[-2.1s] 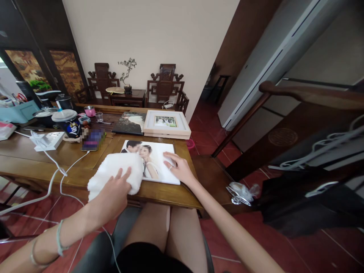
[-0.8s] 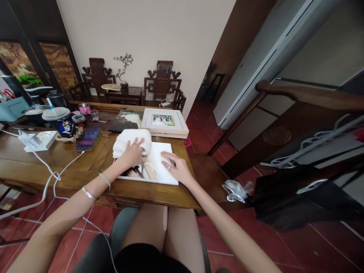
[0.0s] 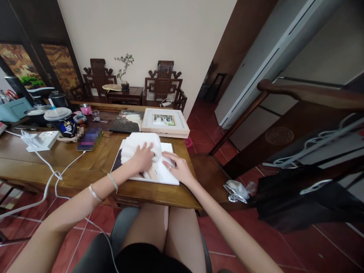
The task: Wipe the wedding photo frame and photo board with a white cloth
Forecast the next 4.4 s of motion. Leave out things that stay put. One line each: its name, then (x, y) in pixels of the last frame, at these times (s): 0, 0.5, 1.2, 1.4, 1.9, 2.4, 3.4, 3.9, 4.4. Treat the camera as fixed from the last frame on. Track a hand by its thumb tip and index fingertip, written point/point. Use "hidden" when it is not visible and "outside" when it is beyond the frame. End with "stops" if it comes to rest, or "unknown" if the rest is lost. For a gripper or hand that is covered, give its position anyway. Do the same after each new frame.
folded white cloth: (141, 148) (139, 163) (152, 146) (154, 155) (130, 153) (126, 149) (132, 164) (133, 152) (140, 162)
left hand: (149, 159)/(151, 157) (150, 182)/(152, 176) (166, 154)/(165, 148) (166, 169)/(168, 167) (139, 164)/(141, 163) (134, 162)/(137, 160) (142, 181)/(144, 177) (144, 163)/(145, 161) (151, 179)/(153, 175)
right hand: (164, 161)/(159, 155) (164, 161)/(159, 155) (175, 152)/(173, 147) (182, 149)/(179, 146) (164, 161)/(162, 158) (162, 162)/(161, 156) (161, 162)/(158, 152) (161, 162)/(158, 152) (162, 163)/(158, 155)

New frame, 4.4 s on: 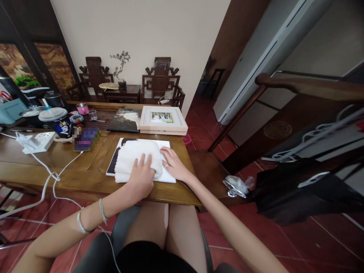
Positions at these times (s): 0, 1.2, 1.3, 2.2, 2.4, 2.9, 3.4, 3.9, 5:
folded white cloth: (138, 161) (152, 145) (153, 144) (130, 168) (126, 147) (111, 167) (122, 144) (135, 181) (152, 175)
left hand: (149, 177)/(152, 173) (163, 150)/(162, 148) (166, 151)/(165, 146) (133, 188)/(143, 186) (129, 159)/(139, 156) (110, 188)/(120, 190) (129, 157)/(134, 157) (144, 205)/(148, 201) (160, 195)/(167, 193)
right hand: (161, 161)/(157, 153) (160, 160)/(156, 152) (160, 161)/(155, 153) (160, 160)/(156, 151) (160, 161)/(156, 151) (160, 161)/(156, 151) (160, 160)/(156, 151) (161, 161)/(157, 152) (172, 150)/(165, 146)

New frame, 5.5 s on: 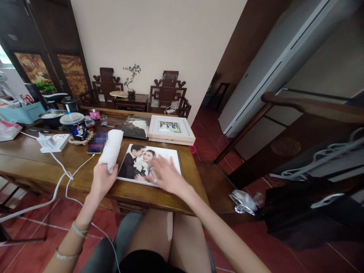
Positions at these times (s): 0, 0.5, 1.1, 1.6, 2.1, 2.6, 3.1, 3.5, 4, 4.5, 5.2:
folded white cloth: (111, 149) (109, 152) (105, 153) (131, 162) (135, 164) (130, 165) (124, 163) (125, 160) (128, 143) (129, 163) (129, 147)
wedding photo board with gold stand: (149, 165) (153, 166) (162, 160) (172, 144) (166, 156) (160, 164) (153, 167) stops
left hand: (117, 163)/(116, 166) (117, 165)/(116, 170) (114, 164)/(114, 161) (134, 179)/(142, 154) (139, 182)/(149, 176) (144, 186)/(145, 173) (140, 176)/(137, 176) (140, 174)/(140, 168) (128, 156)/(138, 145) (142, 173)/(138, 174) (137, 158)/(139, 158)
right hand: (146, 177)/(147, 163) (130, 176)/(119, 168) (143, 165)/(125, 160) (190, 146)/(212, 142) (186, 160)/(197, 157) (184, 170)/(189, 165) (177, 173)/(180, 175) (166, 166)/(165, 158) stops

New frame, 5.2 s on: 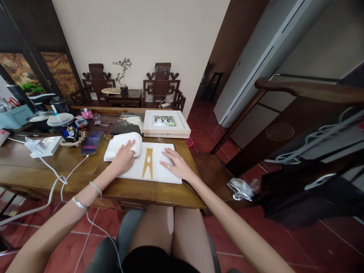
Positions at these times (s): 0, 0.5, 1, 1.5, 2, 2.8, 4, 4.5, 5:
folded white cloth: (123, 146) (124, 165) (130, 147) (125, 166) (142, 146) (146, 145) (154, 190) (159, 144) (124, 143)
left hand: (132, 157)/(134, 157) (134, 180)/(137, 182) (138, 159)/(139, 161) (132, 180)/(134, 183) (156, 156)/(156, 149) (157, 154)/(158, 153) (172, 207)/(174, 202) (171, 154)/(171, 148) (128, 153)/(136, 152)
right hand: (160, 163)/(160, 153) (161, 163)/(160, 153) (161, 163)/(161, 153) (161, 163)/(160, 153) (163, 161)/(161, 153) (168, 159)/(162, 152) stops

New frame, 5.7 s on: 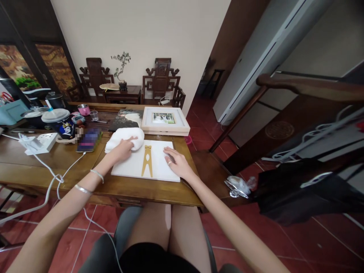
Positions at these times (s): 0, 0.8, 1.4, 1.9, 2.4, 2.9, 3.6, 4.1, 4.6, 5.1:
folded white cloth: (125, 140) (127, 150) (135, 165) (139, 143) (140, 167) (144, 144) (143, 162) (159, 180) (142, 146) (150, 140)
left hand: (127, 149)/(136, 149) (133, 158)/(138, 160) (140, 185)/(146, 186) (153, 153)/(153, 147) (153, 187)/(155, 182) (153, 154)/(157, 152) (155, 175)/(158, 170) (176, 204)/(174, 198) (150, 156)/(153, 155) (162, 149)/(161, 144)
right hand: (166, 157)/(161, 152) (165, 157)/(160, 150) (165, 157)/(160, 150) (165, 157)/(160, 150) (165, 157)/(160, 150) (165, 157)/(160, 150) (166, 156)/(161, 149) (173, 148)/(165, 145) (165, 158)/(160, 150) (165, 158)/(159, 150)

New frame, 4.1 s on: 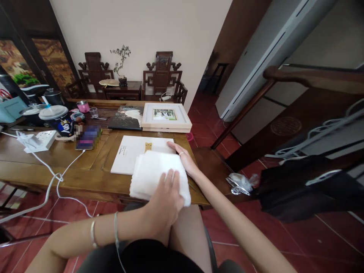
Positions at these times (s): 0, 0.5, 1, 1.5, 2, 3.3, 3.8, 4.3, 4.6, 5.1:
folded white cloth: (159, 177) (142, 143) (150, 136) (145, 150) (144, 147) (127, 137) (121, 161) (118, 166) (116, 170) (127, 138)
left hand: (177, 202)/(175, 196) (151, 153)/(154, 152) (162, 146)/(161, 140) (155, 165)/(159, 164) (153, 159)/(157, 158) (135, 147)/(136, 147) (123, 176)/(132, 179) unknown
right hand: (174, 145)/(166, 142) (165, 155)/(160, 147) stops

